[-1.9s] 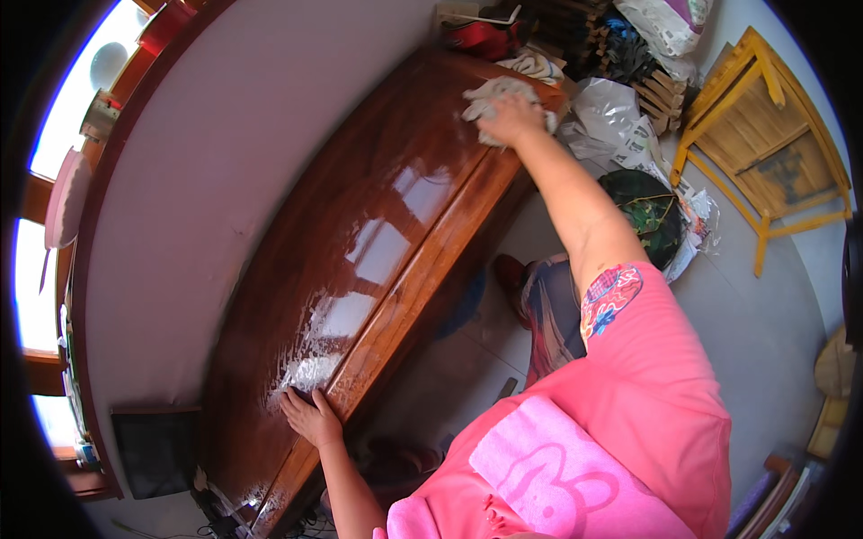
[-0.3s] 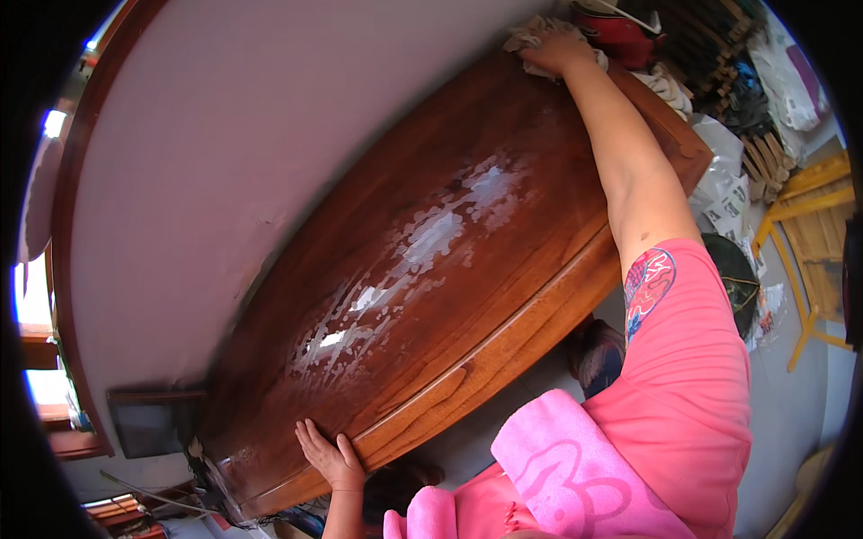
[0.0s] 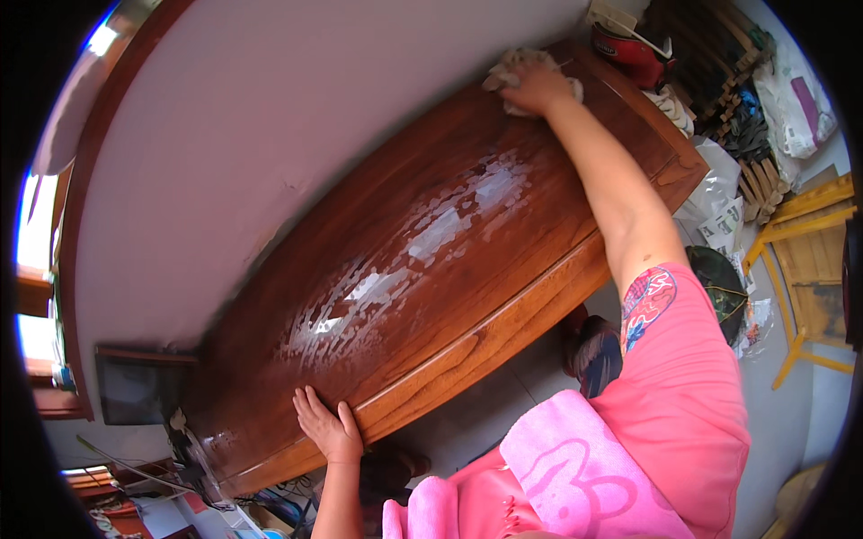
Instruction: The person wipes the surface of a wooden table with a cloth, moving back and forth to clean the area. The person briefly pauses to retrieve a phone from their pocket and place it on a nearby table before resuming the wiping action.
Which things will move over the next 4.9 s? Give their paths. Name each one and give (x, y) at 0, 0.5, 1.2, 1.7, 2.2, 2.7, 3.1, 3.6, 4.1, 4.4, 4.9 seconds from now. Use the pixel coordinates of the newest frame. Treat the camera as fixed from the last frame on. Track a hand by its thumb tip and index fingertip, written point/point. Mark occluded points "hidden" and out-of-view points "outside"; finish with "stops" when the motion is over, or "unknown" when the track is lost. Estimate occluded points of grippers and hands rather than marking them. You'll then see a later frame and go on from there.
grey-white wiping cloth: (526, 78) (302, 290) (617, 162) (364, 365) (594, 193) (393, 349) (421, 379) (432, 282) (400, 347) (546, 189) (333, 349)
left hand: (338, 404)/(304, 388) (349, 386)/(312, 374) unknown
right hand: (503, 90)/(511, 67) (312, 327)/(291, 297) (585, 167)/(607, 142) (378, 405)/(353, 373) (565, 211)/(581, 171) (403, 390)/(383, 348) (437, 397)/(407, 379) (412, 293)/(420, 264) (407, 367)/(384, 333) (517, 196)/(533, 160) (333, 366)/(306, 347)

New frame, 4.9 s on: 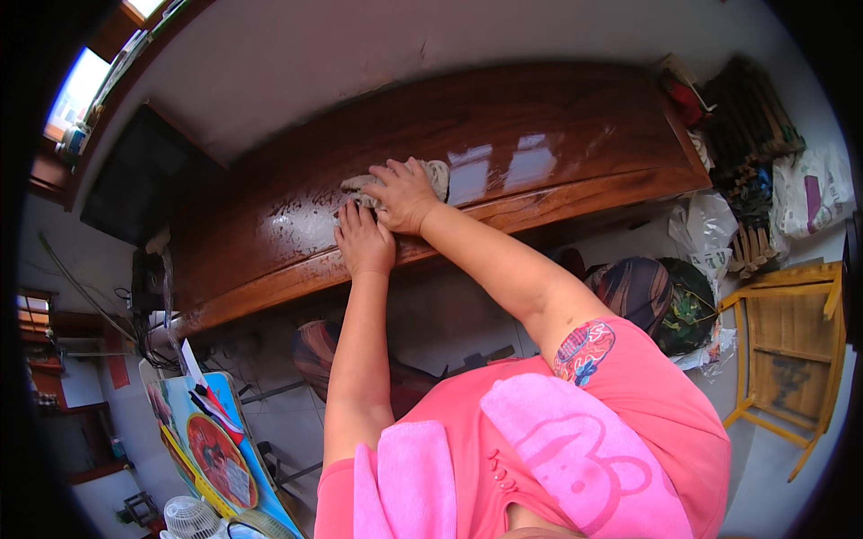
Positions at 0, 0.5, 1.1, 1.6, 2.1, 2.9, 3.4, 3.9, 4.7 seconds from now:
grey-white wiping cloth: (394, 186) (617, 144) (464, 209) (617, 164) (460, 184) (465, 166) (629, 104) (420, 154) (579, 85)
left hand: (383, 217)/(360, 200) (385, 223)/(359, 205) (372, 217)/(352, 200) (375, 219)/(351, 204) (367, 221)/(345, 204) (370, 227)/(345, 208) (370, 238)/(345, 215) (374, 231)/(348, 208) (370, 241)/(346, 215)
right hand: (385, 202)/(370, 176) (597, 138)/(613, 127) (454, 229)/(450, 205) (605, 163)/(613, 152) (456, 202)/(436, 175) (455, 193)/(430, 159) (612, 103)/(625, 94) (414, 182)/(397, 155) (560, 86)/(571, 79)

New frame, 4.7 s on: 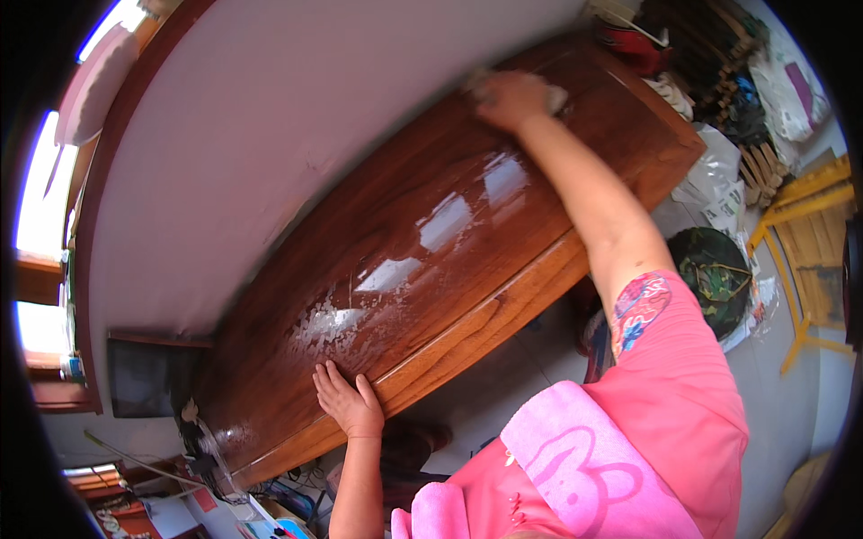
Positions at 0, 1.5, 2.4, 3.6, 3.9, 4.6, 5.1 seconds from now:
grey-white wiping cloth: (507, 93) (540, 180) (614, 144) (410, 145) (300, 249) (481, 141) (330, 273)
left hand: (359, 376)/(326, 361) (342, 363)/(314, 351) (345, 367)/(316, 355) (367, 372)/(331, 359) (372, 370)/(338, 358) (349, 384)/(323, 369) (284, 417)/(278, 402)
right hand: (484, 107)/(495, 89) (538, 211)/(528, 182) (605, 161)/(607, 129) (402, 163)/(397, 136) (301, 274)/(289, 250) (470, 158)/(474, 128) (328, 296)/(323, 272)

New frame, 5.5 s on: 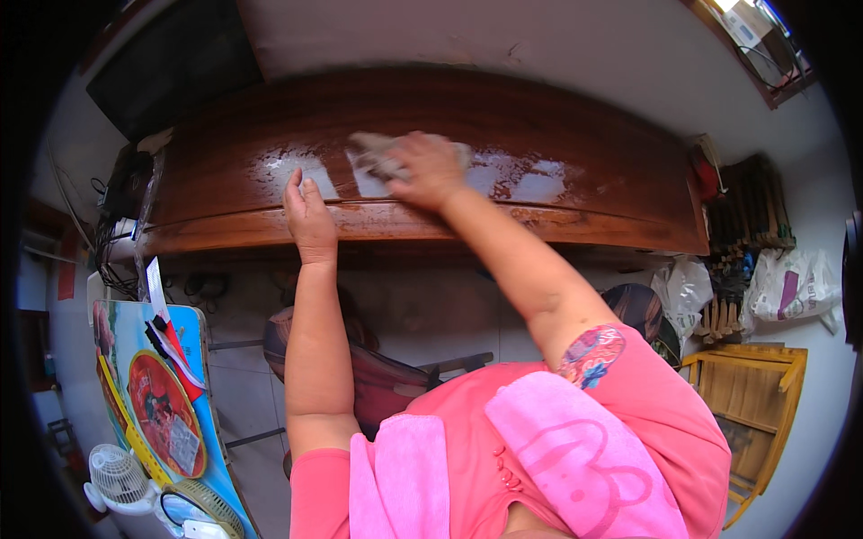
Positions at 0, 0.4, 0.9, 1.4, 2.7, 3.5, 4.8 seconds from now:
grey-white wiping cloth: (399, 159) (623, 188) (341, 187) (526, 193) (336, 205) (481, 140) (543, 135)
left hand: (307, 178)/(300, 168) (291, 186)/(291, 176) (288, 183)/(284, 173) (293, 188)/(287, 182) (220, 205)/(228, 195) (224, 224)/(240, 211) (239, 217)/(251, 219)
right hand: (399, 181)/(397, 150) (606, 185)/(622, 173) (341, 214)/(335, 180) (520, 214)/(521, 185) (343, 236)/(326, 202) (467, 151)/(478, 126) (525, 135)/(542, 122)

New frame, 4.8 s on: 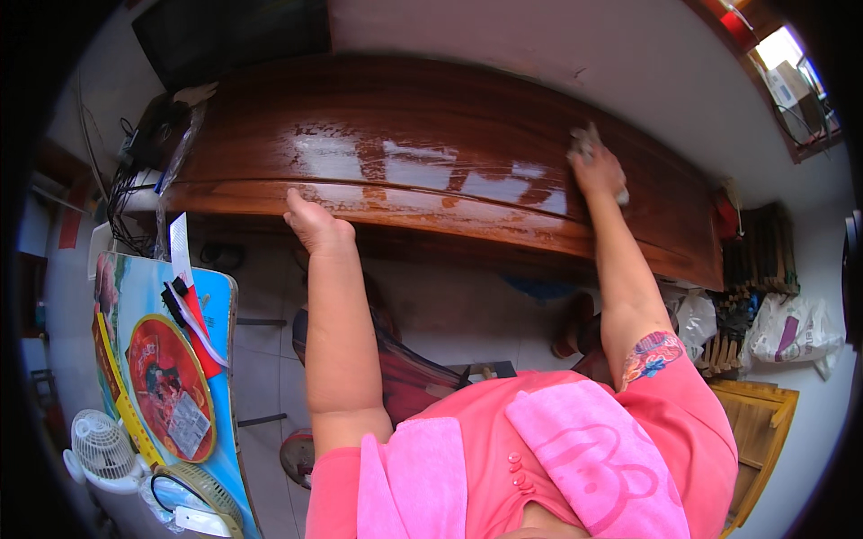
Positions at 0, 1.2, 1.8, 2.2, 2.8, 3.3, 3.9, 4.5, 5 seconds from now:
grey-white wiping cloth: (593, 159) (619, 197) (267, 151) (402, 183) (432, 181) (270, 151) (627, 171) (440, 76) (460, 80)
left hand: (289, 186)/(296, 192) (270, 207)/(281, 199) (313, 149)/(314, 131) (307, 159)/(307, 144) (351, 154)/(345, 138) (294, 154)/(282, 142) (402, 185)/(376, 163) (424, 185)/(403, 165) (419, 181)/(395, 164)
right hand: (577, 156)/(593, 146) (599, 191)/(616, 178) (259, 173)/(252, 145) (381, 217)/(363, 186) (426, 205)/(413, 175) (269, 172)/(256, 151) (616, 170)/(633, 162) (416, 81)/(427, 60) (443, 90)/(451, 68)

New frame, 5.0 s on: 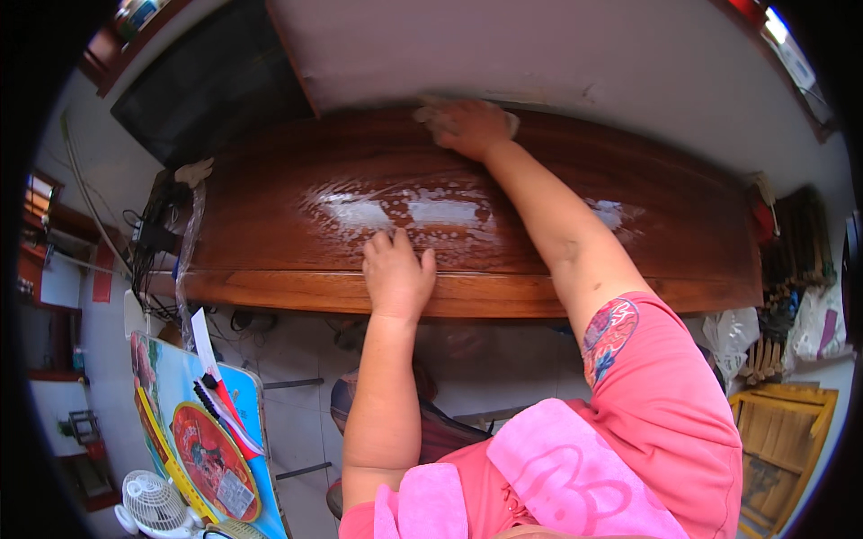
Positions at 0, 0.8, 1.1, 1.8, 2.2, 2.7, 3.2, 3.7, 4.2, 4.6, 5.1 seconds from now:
grey-white wiping cloth: (458, 121) (586, 155) (354, 179) (678, 236) (415, 248) (658, 273) (543, 265) (633, 256) (584, 212) (446, 257) (665, 223)
left hand: (428, 252)/(401, 235) (413, 259)/(390, 241) (370, 247)/(343, 222) (355, 264)/(328, 246) (359, 271)/(331, 250) (353, 267)/(324, 247) (350, 266)/(322, 247) unknown
right hand: (442, 136)/(447, 108) (565, 159)/(581, 141) (347, 210)/(344, 182) (664, 233)/(681, 224) (411, 291)/(405, 255) (648, 281)/(656, 262) (520, 291)/(526, 264) (624, 265)/(628, 252) (565, 223)/(574, 200) (444, 290)/(431, 257) (648, 218)/(666, 207)

